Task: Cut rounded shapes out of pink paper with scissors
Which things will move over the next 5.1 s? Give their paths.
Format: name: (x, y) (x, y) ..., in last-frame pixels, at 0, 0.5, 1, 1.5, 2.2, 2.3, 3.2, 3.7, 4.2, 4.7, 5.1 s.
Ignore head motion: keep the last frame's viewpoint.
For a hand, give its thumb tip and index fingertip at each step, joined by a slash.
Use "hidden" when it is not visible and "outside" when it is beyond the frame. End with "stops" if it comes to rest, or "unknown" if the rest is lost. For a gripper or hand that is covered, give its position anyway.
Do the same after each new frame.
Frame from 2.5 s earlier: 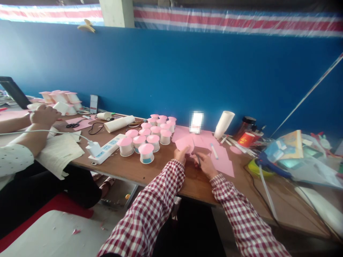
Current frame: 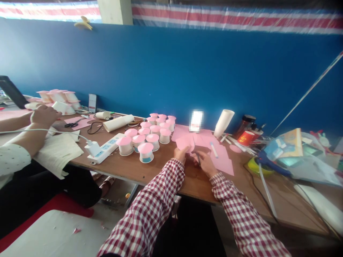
scissors: (197, 156) (197, 157) (197, 156) (196, 156) (198, 155) (199, 155) (206, 152) (202, 152) (198, 154) (197, 157) (196, 157)
small pink paper piece: (185, 142) (185, 143) (185, 142) (185, 142) (187, 143) (187, 143) (182, 141) (186, 141) (189, 143) (193, 145) (193, 146)
left hand: (191, 145)/(189, 144) (190, 144)/(189, 145) (190, 144)/(189, 145) (190, 143)/(188, 144) (193, 145)/(190, 146) (193, 145)/(189, 146) (188, 144)/(186, 144) (188, 143)/(187, 145) (190, 145)/(190, 147) (194, 148)/(194, 150) (194, 147)/(194, 151)
right hand: (193, 154)/(191, 154) (193, 154)/(191, 154) (193, 154)/(191, 155) (193, 154)/(191, 155) (194, 153)/(192, 154) (194, 153)/(192, 154) (202, 149)/(205, 148) (199, 150)/(202, 153) (194, 153)/(199, 157) (192, 156)/(196, 157) (192, 157)/(194, 158)

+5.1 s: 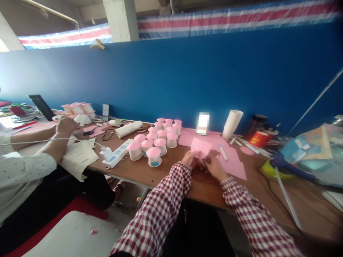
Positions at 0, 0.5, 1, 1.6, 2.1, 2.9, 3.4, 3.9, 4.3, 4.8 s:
left hand: (201, 150)/(202, 154) (198, 148)/(200, 151) stops
right hand: (199, 160)/(202, 161) (200, 159)/(203, 159) (205, 155)/(206, 151) stops

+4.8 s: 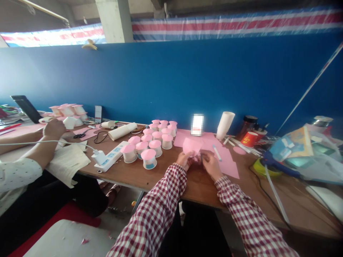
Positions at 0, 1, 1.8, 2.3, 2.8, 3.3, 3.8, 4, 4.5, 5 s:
right hand: (199, 156)/(199, 154) (199, 157)/(199, 154) (197, 157)/(199, 153) (195, 159)/(195, 154) (194, 160)/(193, 156) (194, 160)/(193, 156) (194, 161)/(193, 156) (194, 160)/(193, 155) (196, 158)/(195, 154) (194, 160)/(197, 154)

